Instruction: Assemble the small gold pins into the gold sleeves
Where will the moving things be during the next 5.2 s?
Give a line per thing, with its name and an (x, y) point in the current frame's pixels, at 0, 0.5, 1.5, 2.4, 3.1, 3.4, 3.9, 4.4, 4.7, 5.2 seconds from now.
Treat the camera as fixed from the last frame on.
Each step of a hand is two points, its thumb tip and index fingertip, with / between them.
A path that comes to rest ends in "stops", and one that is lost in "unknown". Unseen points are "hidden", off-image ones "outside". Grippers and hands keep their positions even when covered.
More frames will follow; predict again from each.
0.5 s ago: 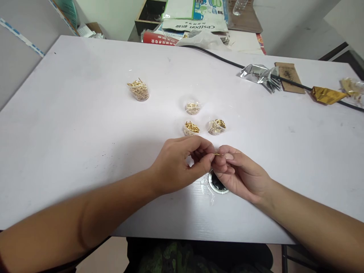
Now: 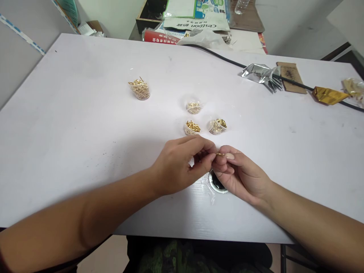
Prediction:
left hand: (212, 156)/(212, 158) (212, 156)/(213, 157) (213, 155)/(214, 159) (212, 157)/(215, 162) (214, 158)/(214, 159) (212, 159)/(212, 161) (214, 161)/(212, 167) stops

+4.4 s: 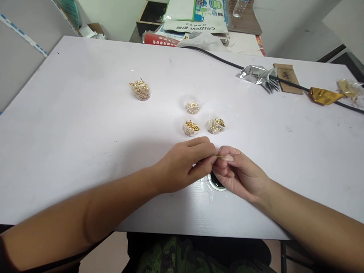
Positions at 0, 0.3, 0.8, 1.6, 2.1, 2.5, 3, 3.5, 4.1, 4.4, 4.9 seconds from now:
left hand: (212, 160)/(210, 167) (211, 159)/(210, 167) (211, 158)/(209, 167) (216, 82)/(215, 90) (190, 99)/(191, 103) (189, 98)/(188, 103) (189, 96)/(191, 101) (187, 85)/(191, 92) (223, 156)/(226, 159) (209, 152)/(220, 156) (208, 153)/(223, 152)
right hand: (223, 159)/(224, 157) (223, 157)/(222, 155) (221, 156)/(220, 154) (222, 153)/(218, 157) (207, 169)/(202, 172) (208, 167)/(203, 169) (207, 168)/(202, 170) (212, 161)/(203, 159) (226, 157)/(216, 158) (224, 154)/(216, 156) (221, 148)/(217, 152)

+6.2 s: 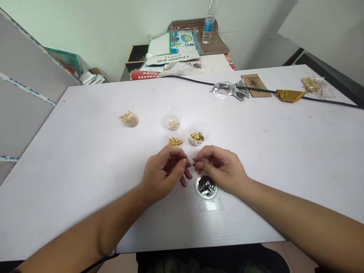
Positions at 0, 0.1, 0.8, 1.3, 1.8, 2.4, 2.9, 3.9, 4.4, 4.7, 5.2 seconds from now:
left hand: (185, 162)/(186, 159) (188, 164)/(190, 161) (191, 164)/(189, 166) (190, 167)/(188, 167) (190, 168)/(190, 168) (188, 169)/(189, 167) (187, 167)/(190, 167) (185, 166)/(190, 165) (186, 166)/(190, 165) (185, 166)/(189, 166) (186, 164)/(189, 163)
right hand: (195, 163)/(194, 161) (198, 160)/(195, 159) (199, 163)/(197, 165) (200, 164)/(199, 166) (201, 164)/(199, 167) (201, 165)/(197, 166) (199, 165)/(196, 167) (199, 163)/(194, 166) stops

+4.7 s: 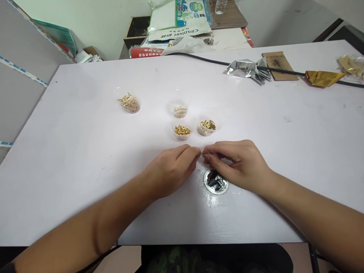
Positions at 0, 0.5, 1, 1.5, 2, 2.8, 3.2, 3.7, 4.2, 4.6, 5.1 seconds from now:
thin gold sleeve: (202, 153) (201, 152) (204, 154) (203, 155) (204, 154) (178, 133) (98, 78) (171, 120) (207, 160) (208, 160) (208, 157)
left hand: (194, 159)/(198, 159) (195, 156)/(198, 155) (196, 156)/(197, 156) (196, 157)/(200, 160) (196, 158)/(201, 161) (168, 137)/(175, 136) (100, 90)/(100, 89) (161, 127)/(165, 129) (196, 162)/(197, 161) (199, 162)/(199, 163) (197, 159)/(201, 156)
right hand: (209, 156)/(204, 159) (208, 155)/(203, 157) (213, 157)/(208, 164) (212, 157)/(207, 164) (211, 158)/(208, 167) (206, 159)/(200, 162) (205, 163)/(201, 168) (209, 158)/(199, 154) (216, 163)/(209, 168) (216, 164)/(213, 174) (215, 156)/(219, 178)

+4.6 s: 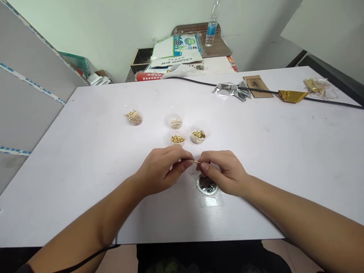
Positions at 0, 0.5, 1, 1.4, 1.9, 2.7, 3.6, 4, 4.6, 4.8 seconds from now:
left hand: (189, 163)/(190, 164) (187, 160)/(190, 157) (188, 163)/(188, 162) (188, 162)/(189, 163) (186, 162)/(187, 165) (116, 112)/(120, 113) (170, 140)/(174, 144) (170, 137)/(171, 144) (187, 152)/(184, 154) (186, 155)/(184, 159)
right hand: (202, 164)/(201, 173) (201, 158)/(206, 177) (200, 163)/(199, 173) (202, 164)/(200, 173) (200, 162)/(198, 172) (197, 166)/(194, 173) (202, 134)/(196, 133) (199, 132)/(195, 131) (194, 126)/(193, 129) (190, 142)/(189, 142)

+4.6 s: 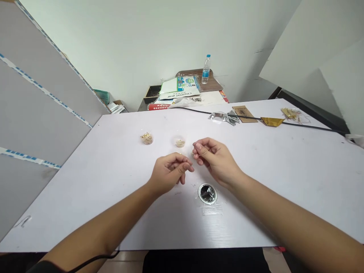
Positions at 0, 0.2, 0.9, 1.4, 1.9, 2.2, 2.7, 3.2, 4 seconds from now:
left hand: (190, 162)/(188, 165) (189, 166)/(188, 170) (189, 169)/(188, 176) (191, 170)/(188, 177) (187, 170)/(191, 178) (186, 165)/(187, 179) (192, 170)/(193, 181) (189, 170)/(190, 180) (188, 172)/(188, 180)
right hand: (194, 144)/(194, 147) (192, 155)/(191, 156) (190, 166)/(192, 166) (192, 168)/(189, 169) (193, 169)/(191, 169) (195, 168)/(188, 168) (197, 166)/(192, 167) (191, 167)/(190, 168) (191, 169)/(191, 169)

